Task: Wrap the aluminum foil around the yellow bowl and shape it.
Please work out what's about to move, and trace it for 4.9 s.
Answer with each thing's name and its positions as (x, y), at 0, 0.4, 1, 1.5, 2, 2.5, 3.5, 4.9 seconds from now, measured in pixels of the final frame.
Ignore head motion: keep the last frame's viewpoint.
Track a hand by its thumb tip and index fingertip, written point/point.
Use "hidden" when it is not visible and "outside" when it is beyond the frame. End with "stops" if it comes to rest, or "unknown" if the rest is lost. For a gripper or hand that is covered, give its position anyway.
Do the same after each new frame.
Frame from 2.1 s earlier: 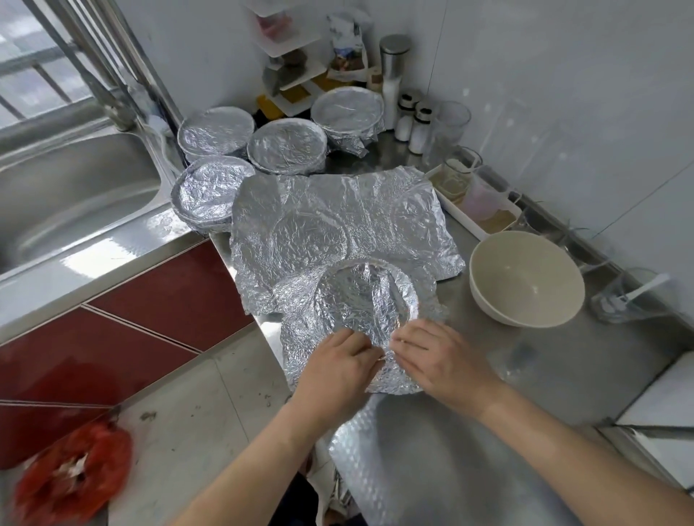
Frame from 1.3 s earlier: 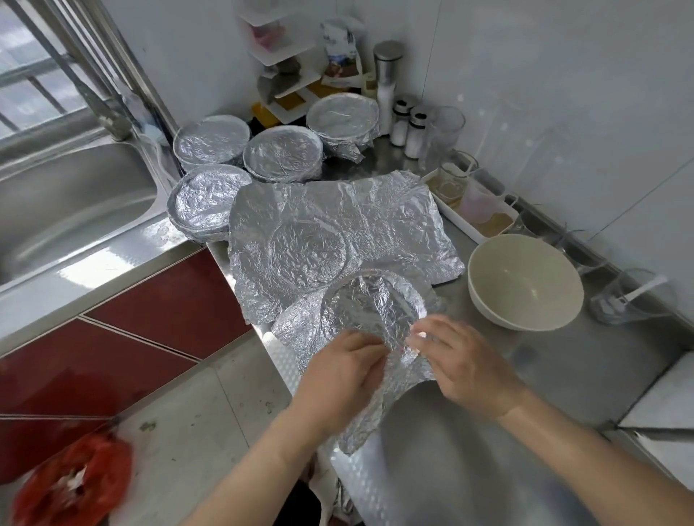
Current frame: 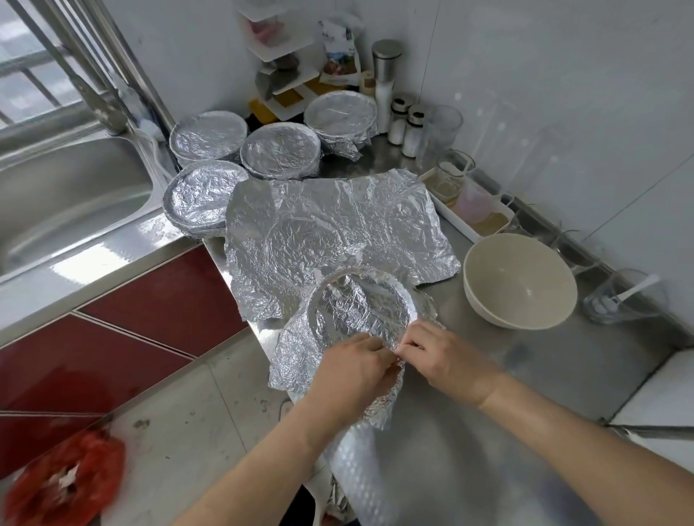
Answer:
left hand: (397, 366)/(386, 372) (362, 367)/(359, 357) (363, 377)/(357, 372) (356, 373)/(352, 367) (389, 333)/(387, 296) (355, 331)/(344, 291) (335, 389)/(345, 371) (382, 379)/(376, 372)
right hand: (408, 338)/(407, 354) (395, 348)/(390, 348) (401, 358)/(401, 358) (403, 355)/(397, 347) (385, 356)/(387, 332) (386, 360)/(390, 334) (413, 352)/(401, 362) (400, 374)/(399, 367)

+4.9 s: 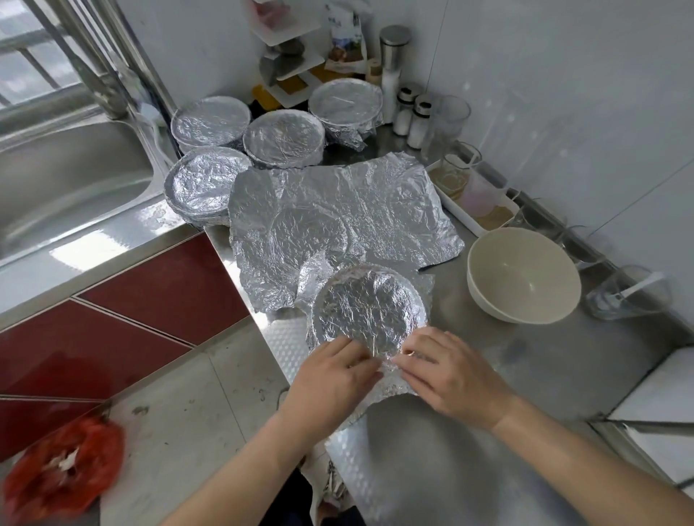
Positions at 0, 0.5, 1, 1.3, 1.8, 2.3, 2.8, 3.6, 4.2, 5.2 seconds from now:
foil-covered bowl: (368, 314) (363, 316) (371, 320) (370, 320) (377, 327) (374, 327) (373, 326) (385, 326) (398, 345) (368, 312)
crinkled aluminum foil sheet: (339, 220) (339, 220) (339, 220) (339, 220) (339, 220) (339, 220) (339, 220) (339, 220) (338, 246) (329, 180)
left hand: (384, 371)/(378, 364) (375, 368)/(372, 374) (392, 378)/(385, 370) (393, 371)/(384, 374) (395, 384)/(386, 374) (400, 380)/(385, 391) (422, 368)/(410, 375) (427, 370)/(420, 365) (259, 284)/(246, 281) (237, 208)/(208, 199)
right hand: (401, 365)/(401, 359) (410, 345)/(402, 357) (420, 360)/(406, 356) (403, 364)/(400, 368) (433, 349)/(429, 357) (426, 359)/(432, 370) (426, 333)/(439, 347) (438, 338)/(439, 353) (450, 332)/(455, 346) (396, 263)/(398, 259)

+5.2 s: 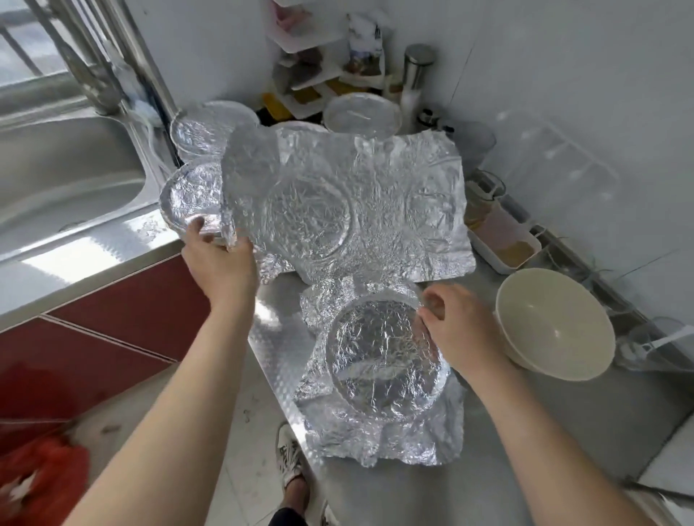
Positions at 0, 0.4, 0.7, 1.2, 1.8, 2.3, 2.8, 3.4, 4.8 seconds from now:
foil-covered bowl: (386, 356) (386, 361) (381, 364) (379, 373) (375, 381) (375, 393) (377, 402) (373, 407) (367, 393)
crinkled aluminum foil sheet: (349, 206) (366, 239) stops
left hand: (245, 231)/(211, 218) (353, 310)/(353, 299) (350, 307)/(356, 298) (349, 314)/(358, 301) (359, 318)/(370, 307) (356, 332)/(351, 322) (367, 335)/(370, 323) (375, 329)/(374, 328) (358, 359)/(341, 316)
right hand: (420, 303)/(421, 297) (419, 305)/(414, 302) (421, 316)/(416, 313) (414, 320)/(415, 344) (411, 328)/(411, 354) (408, 336)/(402, 319) (408, 341)/(409, 368) (390, 316)/(395, 344) (409, 338)/(409, 368)

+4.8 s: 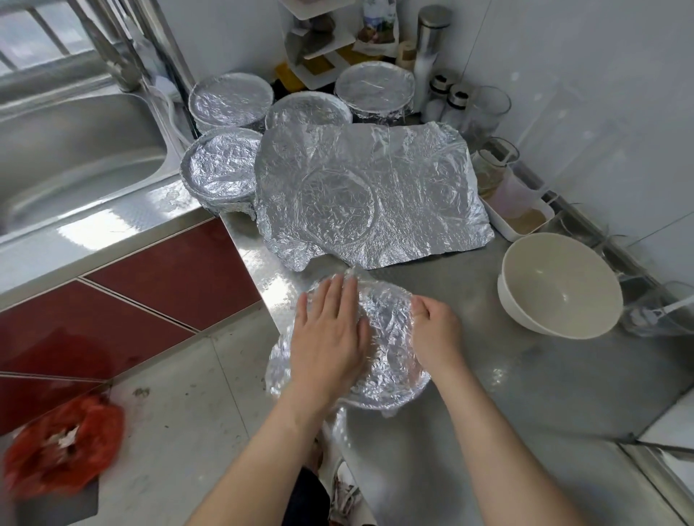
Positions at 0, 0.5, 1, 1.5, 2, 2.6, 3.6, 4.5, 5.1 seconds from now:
foil-covered bowl: (374, 346) (370, 343) (379, 365) (379, 369) (383, 371) (382, 374) (380, 377) (379, 364) (393, 384)
left hand: (365, 313)/(350, 275) (373, 317)/(349, 277) (381, 333)/(374, 294) (372, 332)/(363, 299) (379, 323)/(373, 293) (386, 306)/(379, 307) (379, 301)/(371, 309) (338, 330)/(333, 299) (354, 348)/(358, 310)
right hand: (416, 298)/(414, 324) (414, 298)/(395, 306) (412, 296)/(408, 289) (402, 301)/(414, 327) (400, 292)/(395, 309) (388, 298)/(382, 296) (386, 306)/(395, 335) (413, 312)/(409, 296) (413, 319)/(412, 342)

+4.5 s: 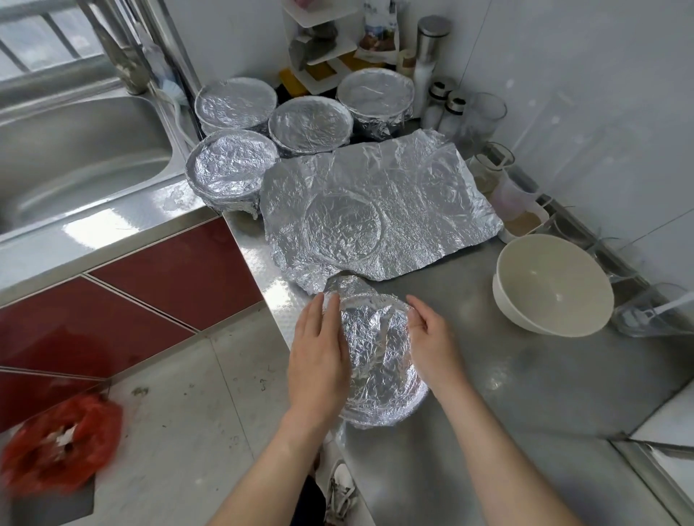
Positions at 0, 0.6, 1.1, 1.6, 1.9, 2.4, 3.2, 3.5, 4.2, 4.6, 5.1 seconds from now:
foil-covered bowl: (375, 359) (389, 378) (391, 380) (394, 379) (395, 382) (398, 382) (398, 390) (398, 392) (384, 371) (386, 369) (382, 361)
left hand: (336, 325)/(331, 295) (351, 343)/(356, 306) (368, 337)/(371, 306) (385, 357)/(377, 310) (379, 320)/(368, 298) (381, 319)/(375, 303) (394, 321)/(391, 316) (394, 323)/(396, 301) (340, 328)/(332, 307) (337, 322)/(342, 308) (328, 328)/(330, 311)
right hand: (409, 309)/(406, 294) (410, 315)/(408, 338) (425, 322)/(424, 355) (434, 331)/(422, 317) (436, 323)/(439, 347) (412, 308)/(418, 336) (406, 311)/(394, 311) (393, 314)/(400, 335) (417, 322)/(412, 337) (408, 310)/(406, 331) (425, 315)/(428, 344)

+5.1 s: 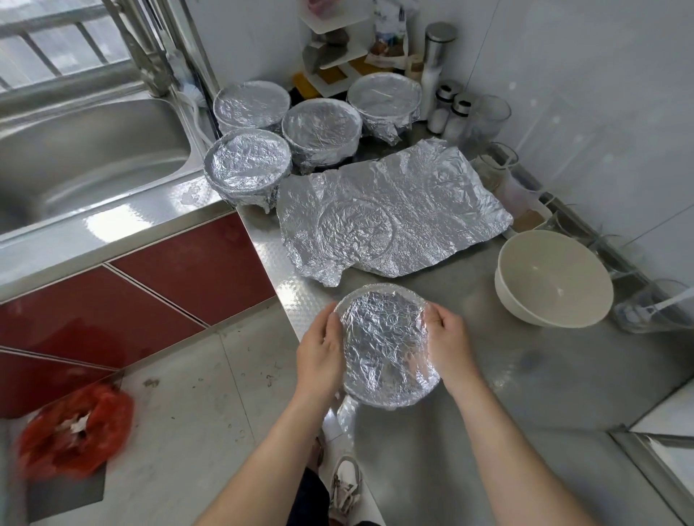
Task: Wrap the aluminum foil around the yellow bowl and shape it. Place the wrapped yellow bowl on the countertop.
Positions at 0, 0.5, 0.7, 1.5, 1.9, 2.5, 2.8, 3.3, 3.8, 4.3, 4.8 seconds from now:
foil-covered bowl: (385, 346) (382, 344) (378, 343) (379, 343) (370, 346) (351, 337) (353, 336) (367, 274) (387, 178) (378, 193) (378, 193)
crinkled aluminum foil sheet: (389, 212) (389, 212) (389, 212) (389, 212) (389, 212) (388, 207) (395, 200) (423, 153) (413, 217) (391, 283) (384, 303)
left hand: (334, 313)/(336, 299) (310, 320)/(307, 310) (322, 329)/(323, 318) (326, 302)/(329, 292) (320, 306)/(330, 311) (294, 301)/(311, 305) (298, 298)/(299, 320) (311, 274)/(308, 262) (328, 218)/(338, 218) (293, 284)/(289, 278) (306, 212)/(298, 195)
right hand: (427, 304)/(430, 330) (434, 290)/(428, 288) (417, 293)/(407, 297) (419, 304)/(406, 310) (412, 305)/(409, 319) (332, 243)/(341, 263) (358, 203)/(366, 247) (446, 170)/(438, 166) (434, 272)/(426, 278) (382, 350)/(364, 368) (416, 182)/(422, 167)

